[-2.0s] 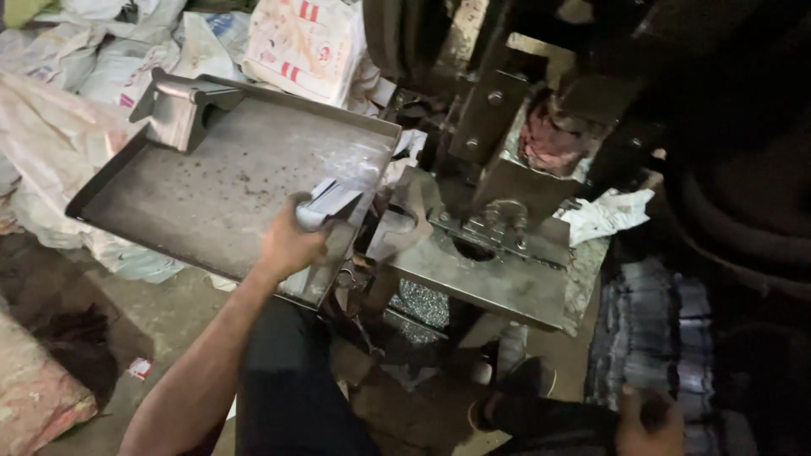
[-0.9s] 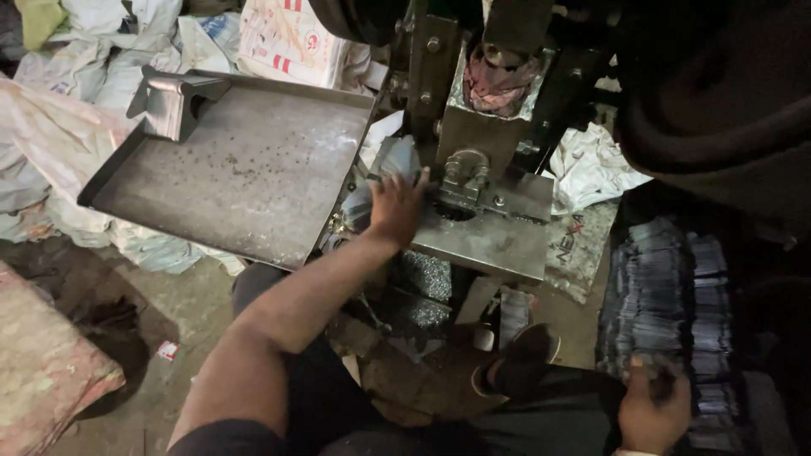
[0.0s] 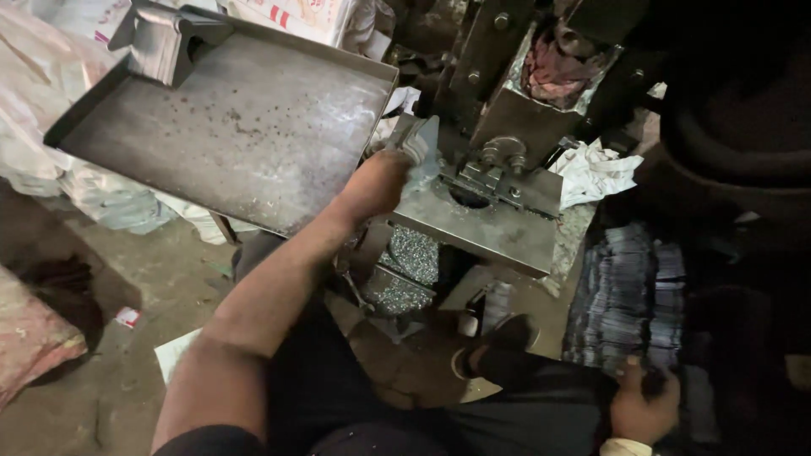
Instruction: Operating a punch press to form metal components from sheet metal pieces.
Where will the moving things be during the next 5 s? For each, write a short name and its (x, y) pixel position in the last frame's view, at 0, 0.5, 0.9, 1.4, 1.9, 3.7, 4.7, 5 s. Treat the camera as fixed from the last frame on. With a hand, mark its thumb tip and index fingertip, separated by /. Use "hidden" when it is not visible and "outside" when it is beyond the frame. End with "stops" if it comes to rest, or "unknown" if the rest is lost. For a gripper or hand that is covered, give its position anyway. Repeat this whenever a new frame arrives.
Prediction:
curved sheet metal plate: hidden (478, 208) (470, 196) (470, 211) (469, 187) hidden (468, 229) (479, 233)
curved sheet metal plate: hidden hidden hidden hidden hidden hidden (462, 190) (481, 209)
left hand: (400, 179)/(409, 171) (470, 245)/(478, 237) (464, 243)/(476, 231) (453, 253)/(466, 234) (466, 247)/(473, 229) (401, 207)/(407, 194) (434, 235)/(445, 218) (450, 252)/(462, 234)
right hand: (633, 359)/(648, 368) (643, 369)/(662, 371) (655, 369)/(679, 372) (526, 221)/(528, 212) (479, 242)/(470, 214) unknown

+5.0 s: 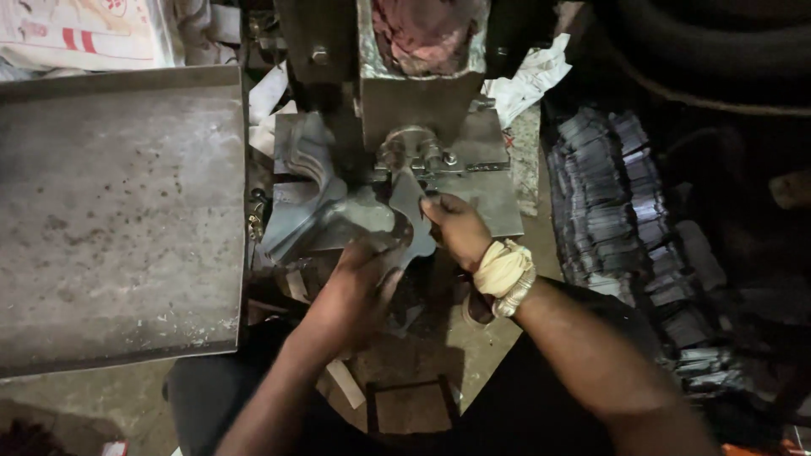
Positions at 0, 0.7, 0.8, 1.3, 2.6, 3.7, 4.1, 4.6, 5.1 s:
curved sheet metal plate: (423, 228) (492, 183) (492, 182) (485, 173) (485, 173) hidden hidden hidden hidden
curved sheet metal plate: (408, 215) (419, 202) (419, 199) (402, 190) (418, 229) (483, 165) stops
curved sheet metal plate: hidden hidden hidden hidden (394, 202) (412, 193) (395, 221) (404, 246) (384, 262)
left hand: (396, 279)/(401, 250) (412, 258)/(413, 227) (417, 251)/(415, 223) (408, 255)/(406, 233) (382, 277)/(391, 248) (413, 249)/(411, 221) (407, 266)/(406, 235) (296, 233)/(296, 207) (342, 258)/(341, 232)
right hand: (428, 204)/(426, 215) (495, 155)/(501, 151) (495, 154)/(504, 150) (420, 249)/(400, 212) (427, 196)/(421, 204) (474, 198)/(471, 177) (426, 254)/(414, 234) (455, 221)/(441, 207) (423, 205)/(419, 213)

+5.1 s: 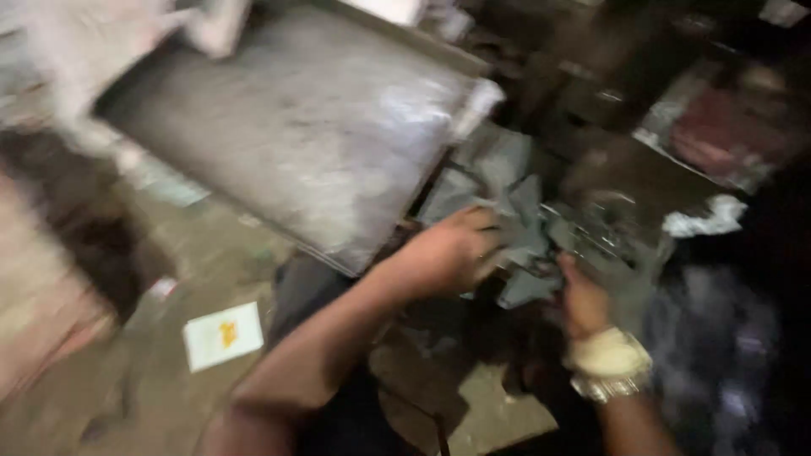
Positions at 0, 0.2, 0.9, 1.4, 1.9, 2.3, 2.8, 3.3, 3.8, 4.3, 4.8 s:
curved sheet metal plate: (532, 281) (565, 270) (672, 269) (679, 257) (679, 257) (679, 257) (679, 257) hidden hidden hidden hidden
curved sheet metal plate: (525, 218) (616, 249) (634, 250) (635, 250) (607, 301) (574, 252) (595, 270) (682, 266) (714, 267) stops
curved sheet metal plate: hidden hidden hidden hidden hidden hidden (556, 249) (563, 247) (563, 247) (557, 288) (537, 262)
left hand: (502, 257)/(512, 236) (521, 290)/(539, 267) (527, 296)/(547, 270) (535, 299)/(550, 273) (497, 248)/(514, 212) (466, 217)/(486, 190) (501, 297)/(527, 277) (535, 295)/(549, 272) (535, 292)/(550, 268) (532, 298)/(547, 265) (467, 221)/(487, 193)
right hand: (563, 252)/(550, 256) (574, 259)/(567, 265) (669, 270)/(668, 270) (614, 280)/(624, 252) (554, 290)/(546, 289) (561, 243)/(547, 249) (569, 255)/(558, 257) (661, 266)/(664, 264) (638, 276)/(641, 263) (560, 307)/(559, 287) (560, 242)/(547, 249)

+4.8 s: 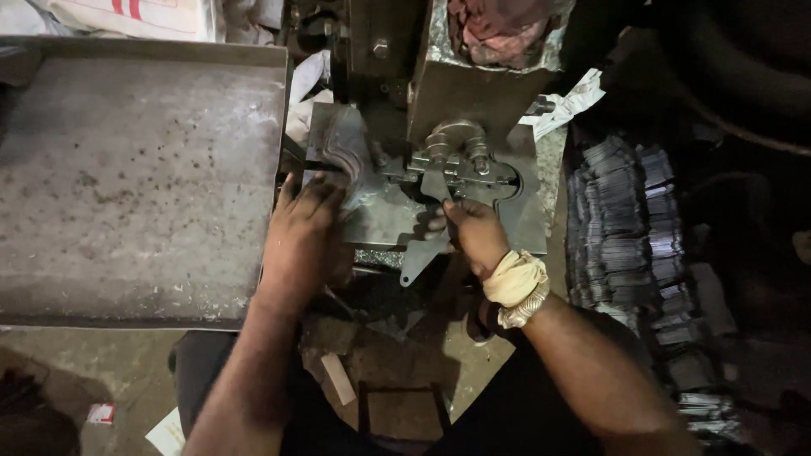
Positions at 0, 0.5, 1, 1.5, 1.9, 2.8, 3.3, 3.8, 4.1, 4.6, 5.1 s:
curved sheet metal plate: (435, 228) (438, 233) (530, 218) (524, 179) (529, 193) (529, 193) (529, 193) hidden hidden hidden hidden
curved sheet metal plate: hidden (444, 228) (475, 209) (465, 203) (466, 215) (438, 226) (458, 245) (546, 189) (550, 198) stops
curved sheet metal plate: hidden hidden hidden hidden hidden hidden (440, 220) (457, 198) (455, 201) (453, 201) (441, 230)
left hand: (334, 224)/(341, 188) (401, 283)/(408, 257) (446, 258)/(450, 230) (439, 260)/(442, 231) (438, 265)/(445, 239) (340, 216)/(346, 185) (413, 283)/(427, 254) (442, 262)/(447, 232) (437, 265)/(446, 236) (439, 268)/(447, 240) (328, 218)/(332, 183)
right hand: (446, 201)/(438, 212) (449, 204)/(443, 211) (552, 207)/(557, 207) (535, 172)/(545, 164) (451, 257)/(446, 219) (450, 202)/(441, 212) (461, 224)/(458, 227) (546, 176)/(551, 173) (538, 176)/(554, 174) (450, 249)/(446, 220) (453, 201)/(441, 214)

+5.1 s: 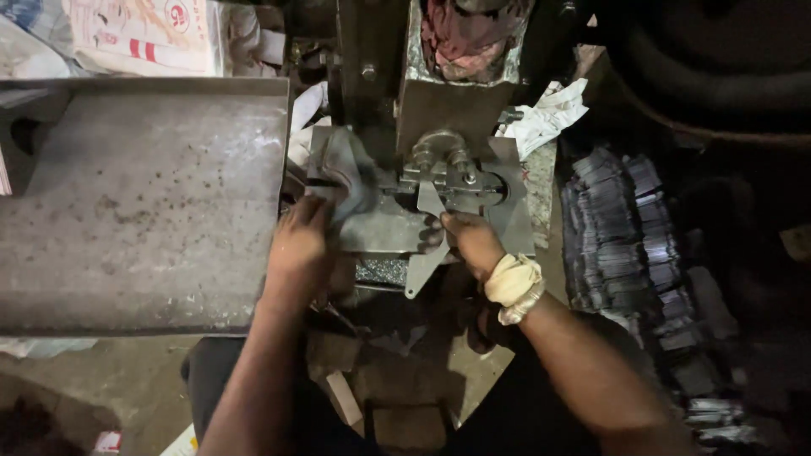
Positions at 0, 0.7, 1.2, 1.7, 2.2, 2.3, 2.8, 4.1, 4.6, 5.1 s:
curved sheet metal plate: (432, 241) (446, 247) (530, 219) (521, 194) (521, 194) (521, 194) (521, 194) hidden hidden hidden
curved sheet metal plate: hidden (440, 228) (451, 218) (453, 214) (436, 223) (437, 259) (432, 237) (518, 179) (518, 198) (518, 198)
curved sheet metal plate: hidden hidden hidden hidden hidden hidden hidden (493, 194) (472, 211) (442, 255)
left hand: (327, 233)/(330, 200) (410, 288)/(417, 266) (443, 269)/(445, 243) (443, 269)/(447, 241) (428, 278)/(430, 253) (413, 278)/(413, 248) (337, 229)/(340, 203) (441, 268)/(443, 236) (441, 269)/(441, 246) (360, 236)/(351, 199)
right hand: (444, 215)/(434, 228) (450, 220)/(442, 224) (548, 208)/(546, 204) (530, 200)/(540, 193) (446, 266)/(434, 244) (450, 276)/(440, 262) (442, 211)/(433, 222) (525, 181)/(531, 180) (457, 261)/(446, 222) (450, 243)/(444, 249)

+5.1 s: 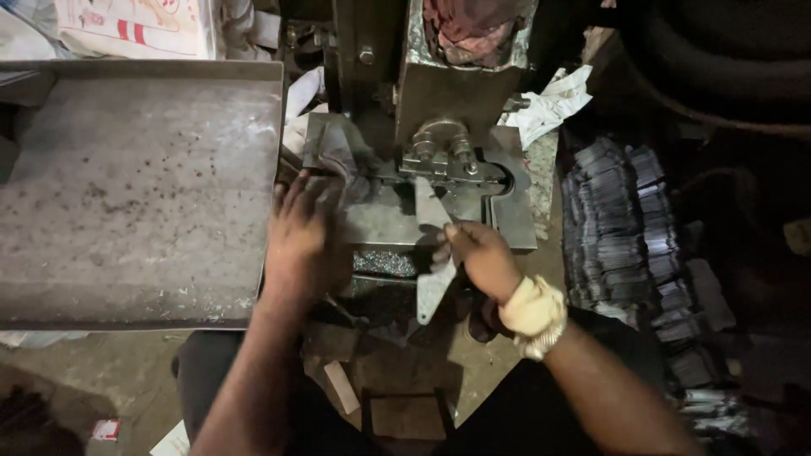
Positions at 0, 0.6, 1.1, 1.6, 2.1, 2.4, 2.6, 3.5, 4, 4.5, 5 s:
curved sheet metal plate: (437, 251) (423, 223) (462, 250) (517, 188) (521, 195) (521, 195) (521, 195) (521, 195) (521, 195) hidden hidden
curved sheet metal plate: hidden hidden (430, 213) (436, 205) (432, 207) (429, 214) (436, 258) (425, 234) (516, 217) (512, 191) (512, 191)
curved sheet metal plate: hidden hidden hidden hidden hidden hidden hidden (348, 183) (436, 207) (433, 206) (431, 219)
left hand: (352, 229)/(343, 190) (331, 224)/(332, 200) (398, 269)/(409, 242) (430, 260)/(432, 235) (427, 261)/(430, 235) (429, 277)/(429, 245) (364, 239)/(364, 207) (341, 237)/(349, 220) (429, 260)/(434, 235) (431, 258)/(432, 233) (418, 274)/(422, 245)
right hand: (446, 237)/(439, 242) (438, 204)/(425, 214) (473, 225)/(468, 227) (527, 176)/(530, 172) (460, 245)/(452, 211) (438, 260)/(429, 232) (441, 254)/(439, 255) (440, 209)/(432, 214) (531, 207)/(525, 207) (522, 176)/(530, 167) (446, 260)/(428, 234)

